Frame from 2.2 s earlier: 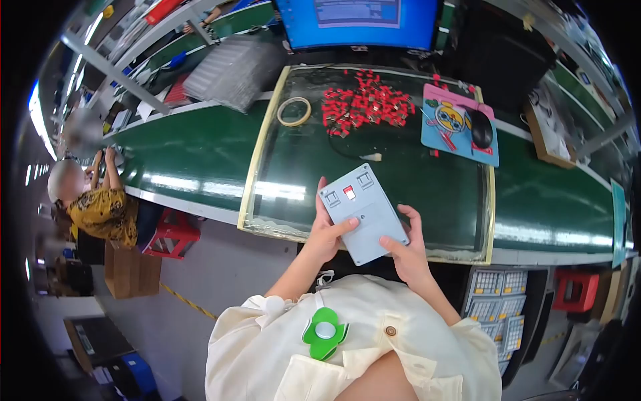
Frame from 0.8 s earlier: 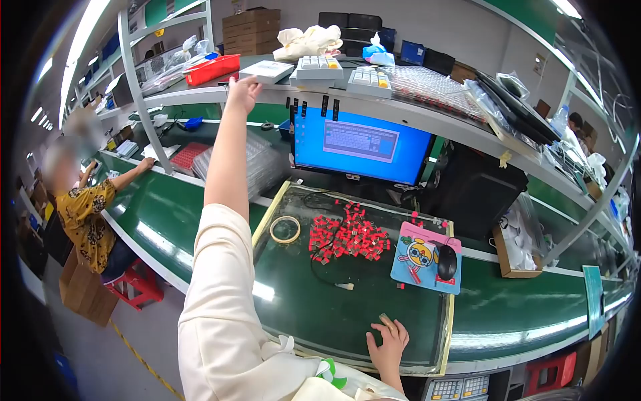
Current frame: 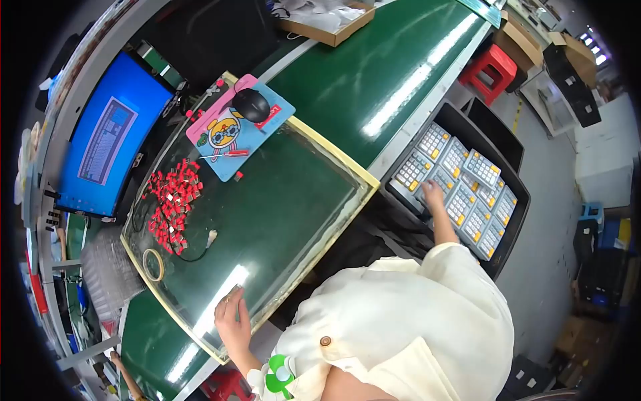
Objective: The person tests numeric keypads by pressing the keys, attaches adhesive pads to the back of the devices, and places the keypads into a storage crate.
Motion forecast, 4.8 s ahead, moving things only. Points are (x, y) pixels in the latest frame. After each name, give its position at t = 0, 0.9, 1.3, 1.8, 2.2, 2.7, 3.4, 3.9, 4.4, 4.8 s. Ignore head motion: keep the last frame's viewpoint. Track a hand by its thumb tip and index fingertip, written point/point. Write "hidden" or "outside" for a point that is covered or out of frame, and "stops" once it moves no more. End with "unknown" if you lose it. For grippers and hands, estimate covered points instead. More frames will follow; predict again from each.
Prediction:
grey numeric keypad: (437, 187) (415, 160) (273, 283) (255, 275) (261, 262) stops
left hand: (240, 302)/(240, 291) (282, 283)/(278, 263) (228, 293)/(233, 262) (209, 274)/(214, 278) (229, 253)/(213, 242) (270, 274)/(228, 256) (268, 272)/(238, 257) (268, 273)/(246, 257) (268, 272)/(237, 257) (267, 272)/(216, 265)
right hand: (418, 185)/(427, 178) (422, 141)/(398, 136) (282, 274)/(257, 265) (250, 186)/(247, 181) (250, 245)/(245, 241) (253, 248)/(247, 247) (248, 242)/(236, 241) (244, 245)/(234, 241) stops

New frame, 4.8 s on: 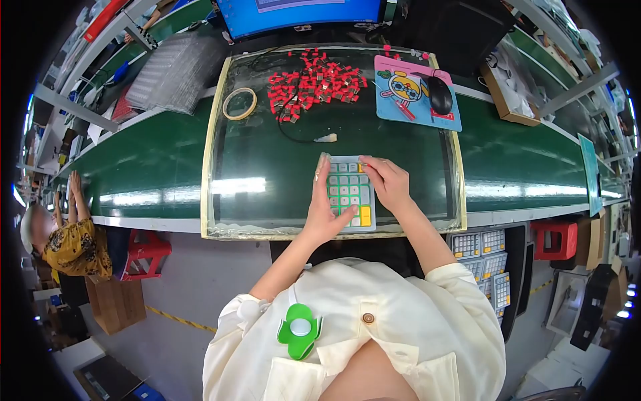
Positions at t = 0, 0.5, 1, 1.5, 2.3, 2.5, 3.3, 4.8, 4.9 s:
right hand: (364, 169)/(363, 158) (364, 168)/(363, 159) (364, 168)/(363, 158) (365, 168)/(365, 158) (349, 151)/(350, 144) (351, 150)/(352, 142) (424, 103)/(438, 85) (321, 199)/(319, 164) (322, 221)/(318, 191)

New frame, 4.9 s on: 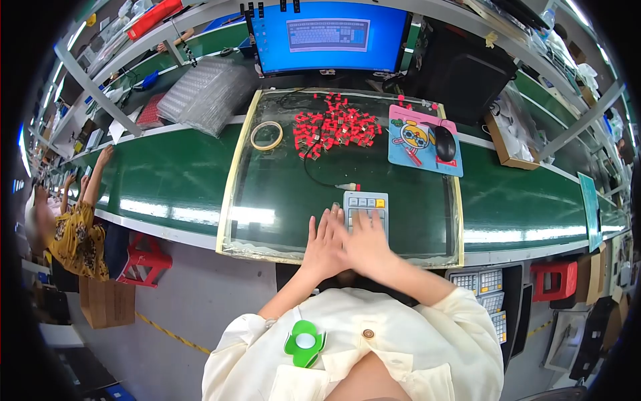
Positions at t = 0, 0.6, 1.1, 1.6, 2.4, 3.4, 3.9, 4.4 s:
grey numeric keypad: (366, 224) (369, 223) (399, 221) (377, 223) (375, 226) (371, 229) (364, 238) (343, 242)
black USB cable with taped connector: (345, 186) (345, 186) (348, 178) (350, 170) (336, 183) stops
small red USB receiver: (358, 187) (358, 187) (358, 179) (362, 169) (388, 200) (372, 205) (366, 214) (343, 220)
left hand: (358, 257)/(340, 212) (352, 259)/(344, 217) (351, 181)/(352, 172) (355, 173)/(357, 169) (378, 208)/(383, 192) (354, 208)/(362, 199) (346, 217)/(363, 207) (336, 245)/(318, 203)
right hand: (333, 249)/(332, 221) (341, 245)/(352, 214) (420, 250)/(424, 211) (376, 198)/(385, 185) (389, 185)/(387, 184) (386, 210)/(379, 194) (384, 211)/(365, 192) (377, 217)/(380, 198)

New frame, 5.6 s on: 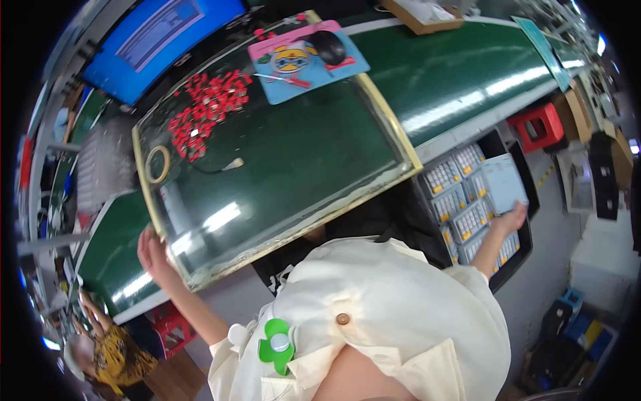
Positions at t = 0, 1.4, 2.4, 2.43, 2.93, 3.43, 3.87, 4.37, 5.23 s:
grey numeric keypad: (172, 213) (107, 266) stops
grey numeric keypad: (504, 183) (258, 217) (259, 198) stops
left hand: (149, 241)/(143, 231) (233, 179)/(238, 180) (281, 205)/(242, 175) (281, 205)/(243, 176) (279, 205)/(240, 178) (279, 204)/(238, 179) stops
right hand: (517, 202)/(525, 201) (265, 112)/(266, 104) (276, 176)/(271, 169) (276, 176)/(272, 169) (270, 169)/(269, 162) stops

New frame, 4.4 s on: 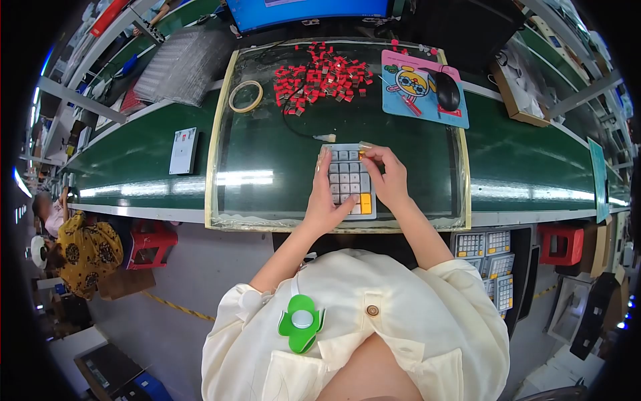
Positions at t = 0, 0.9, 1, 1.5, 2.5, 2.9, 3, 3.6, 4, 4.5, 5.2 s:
black USB cable with taped connector: (324, 137) (324, 137) (324, 137) (324, 137) (338, 132) stops
left hand: (353, 197)/(326, 155) (353, 197)/(328, 154) (353, 197)/(327, 154) (350, 190)/(324, 149) (336, 142)/(342, 128) (411, 367)/(446, 364) (427, 375)/(458, 383) (416, 394)/(452, 396) (420, 390)/(449, 379) (343, 208)/(324, 154) (345, 224)/(326, 170)

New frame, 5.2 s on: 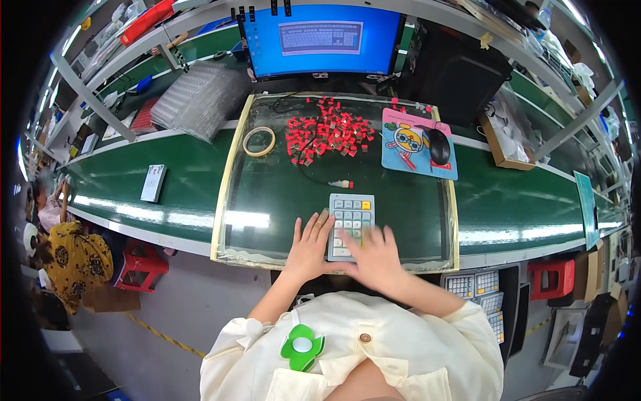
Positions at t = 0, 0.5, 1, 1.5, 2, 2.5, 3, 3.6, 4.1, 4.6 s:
grey numeric keypad: (352, 228) (352, 228) (352, 228) (352, 228) (352, 227) (387, 222) (370, 229) (366, 238) stops
small red USB receiver: (351, 184) (351, 184) (351, 184) (351, 184) (351, 184) (348, 173) (367, 185) (369, 210) (370, 212) (371, 215)
left hand: (345, 266)/(331, 217) (343, 263)/(332, 216) (343, 262)/(330, 217) (346, 266)/(329, 216) (328, 188)/(329, 167) (346, 177)/(347, 171) (361, 185)/(361, 181) (370, 220)/(369, 208) (368, 222)/(370, 213) (363, 233)/(369, 212)
right hand: (341, 266)/(342, 233) (326, 276)/(325, 239) (318, 236)/(318, 202) (334, 245)/(339, 217) (329, 261)/(329, 231) (406, 235)/(414, 210) (378, 206)/(390, 198) (379, 204)/(380, 199) (556, 328)/(525, 332) (527, 353)/(522, 344)

